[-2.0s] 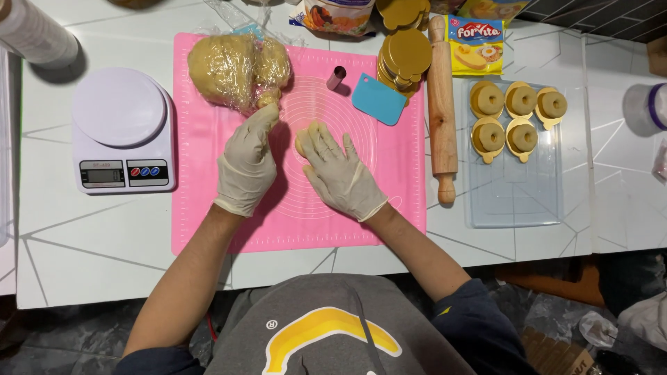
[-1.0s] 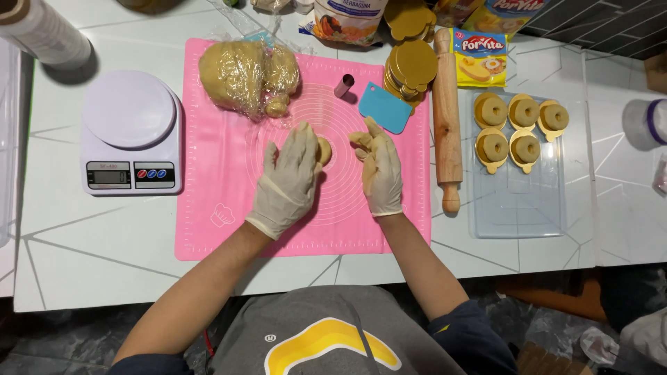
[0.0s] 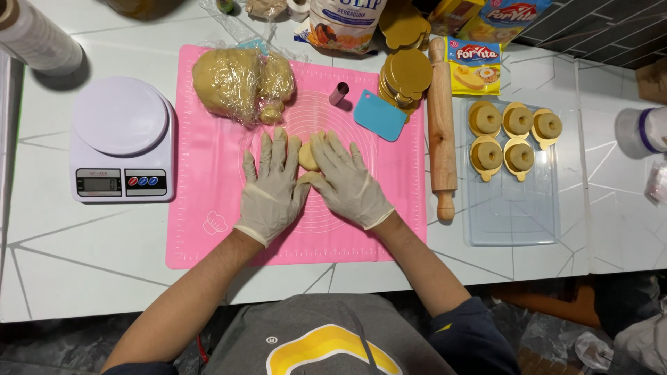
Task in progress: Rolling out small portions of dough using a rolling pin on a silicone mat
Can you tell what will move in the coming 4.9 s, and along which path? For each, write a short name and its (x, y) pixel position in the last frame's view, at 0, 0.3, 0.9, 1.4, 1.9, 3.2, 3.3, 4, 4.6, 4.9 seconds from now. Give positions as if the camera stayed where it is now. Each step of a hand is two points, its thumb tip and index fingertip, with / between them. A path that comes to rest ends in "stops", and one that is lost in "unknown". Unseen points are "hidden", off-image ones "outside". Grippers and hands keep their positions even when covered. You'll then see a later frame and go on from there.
left hand: (312, 177)/(297, 138) (311, 176)/(296, 137) (342, 199)/(328, 150) (282, 150)/(289, 127) (277, 153)/(290, 133) (334, 193)/(324, 151) (336, 190)/(323, 149) (353, 199)/(329, 148) (278, 160)/(288, 138) (288, 170)/(295, 147)
right hand: (308, 176)/(312, 139) (313, 173)/(319, 136) (348, 150)/(346, 128) (324, 166)/(322, 138) (300, 177)/(303, 137) (349, 152)/(344, 131) (349, 151)/(343, 131) (349, 150)/(341, 133) (321, 170)/(321, 139) (311, 175)/(310, 142)

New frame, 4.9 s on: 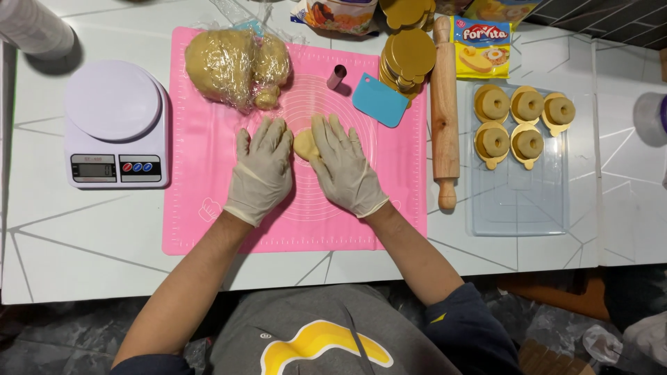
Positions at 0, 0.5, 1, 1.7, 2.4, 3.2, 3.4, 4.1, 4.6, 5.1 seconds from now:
left hand: (285, 157)/(292, 133) (316, 164)/(311, 132) (285, 151)/(285, 120) (314, 154)/(310, 121) (297, 161)/(291, 122) (290, 160)/(291, 123) (291, 161)/(292, 122) (309, 169)/(311, 128) (331, 176)/(324, 133) (338, 183)/(324, 135)
right hand: (308, 162)/(306, 128) (318, 155)/(319, 120) (315, 159)/(316, 121) (315, 158)/(321, 121) (299, 179)/(308, 139) (287, 187)/(291, 141) (295, 190)/(305, 145) (309, 176)/(327, 133) (338, 153)/(344, 125) (339, 152)/(345, 125)

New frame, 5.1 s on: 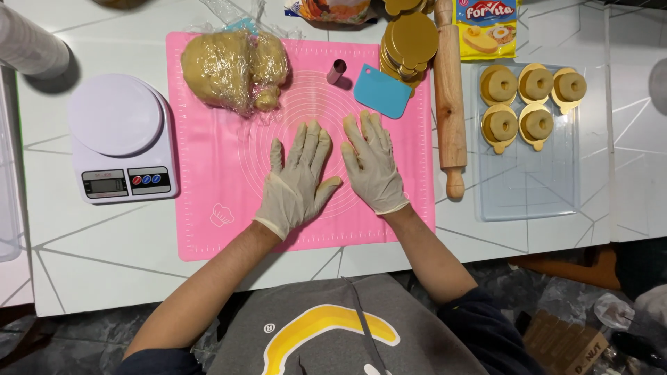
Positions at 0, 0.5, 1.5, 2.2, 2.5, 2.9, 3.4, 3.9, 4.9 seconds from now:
left hand: (343, 180)/(326, 133) (268, 138)/(277, 119) (299, 161)/(295, 125) (316, 163)/(308, 126) (290, 157)/(286, 125) (285, 156)/(285, 122) (284, 155)/(283, 122) (283, 157)/(282, 123) (314, 172)/(312, 134)
right hand: (342, 148)/(347, 120) (306, 169)/(313, 128) (304, 166)/(310, 119) (320, 168)/(321, 126) (314, 166)/(317, 125) (309, 162)/(311, 123) (297, 164)/(297, 124) (295, 180)/(293, 141) (306, 179)/(319, 136)

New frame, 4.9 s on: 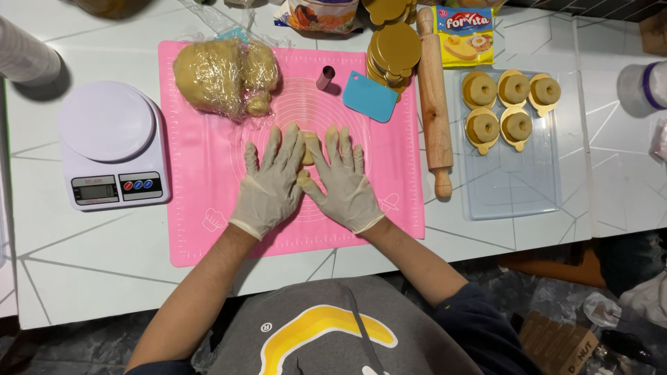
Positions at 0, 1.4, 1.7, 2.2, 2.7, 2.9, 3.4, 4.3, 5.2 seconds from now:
left hand: (307, 174)/(304, 137) (340, 185)/(321, 137) (343, 187)/(325, 141) (308, 160)/(296, 128) (295, 168)/(284, 133) (300, 165)/(287, 130) (307, 162)/(296, 126) (260, 158)/(265, 117) (275, 158)/(275, 120)
right hand: (299, 182)/(311, 139) (339, 148)/(339, 122) (339, 149)/(337, 122) (317, 162)/(321, 129) (295, 166)/(299, 125) (304, 160)/(310, 119) (307, 159)/(314, 122) (295, 170)/(299, 131) (289, 190)/(289, 149)

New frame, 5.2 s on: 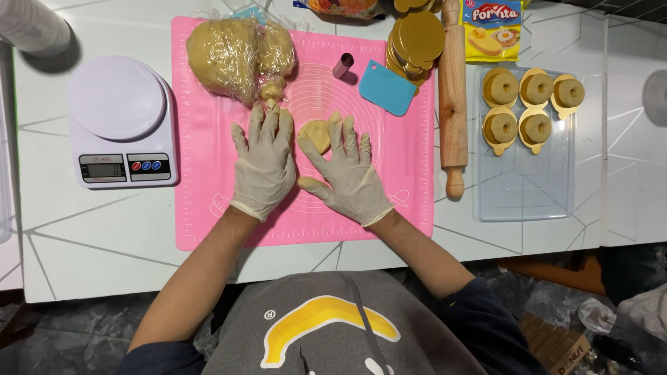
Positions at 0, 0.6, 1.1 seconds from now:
left hand: (286, 147)/(289, 108) (303, 158)/(308, 115) (327, 165)/(329, 125)
right hand: (298, 181)/(301, 138) (309, 181)/(327, 135) (330, 161)/(342, 124)

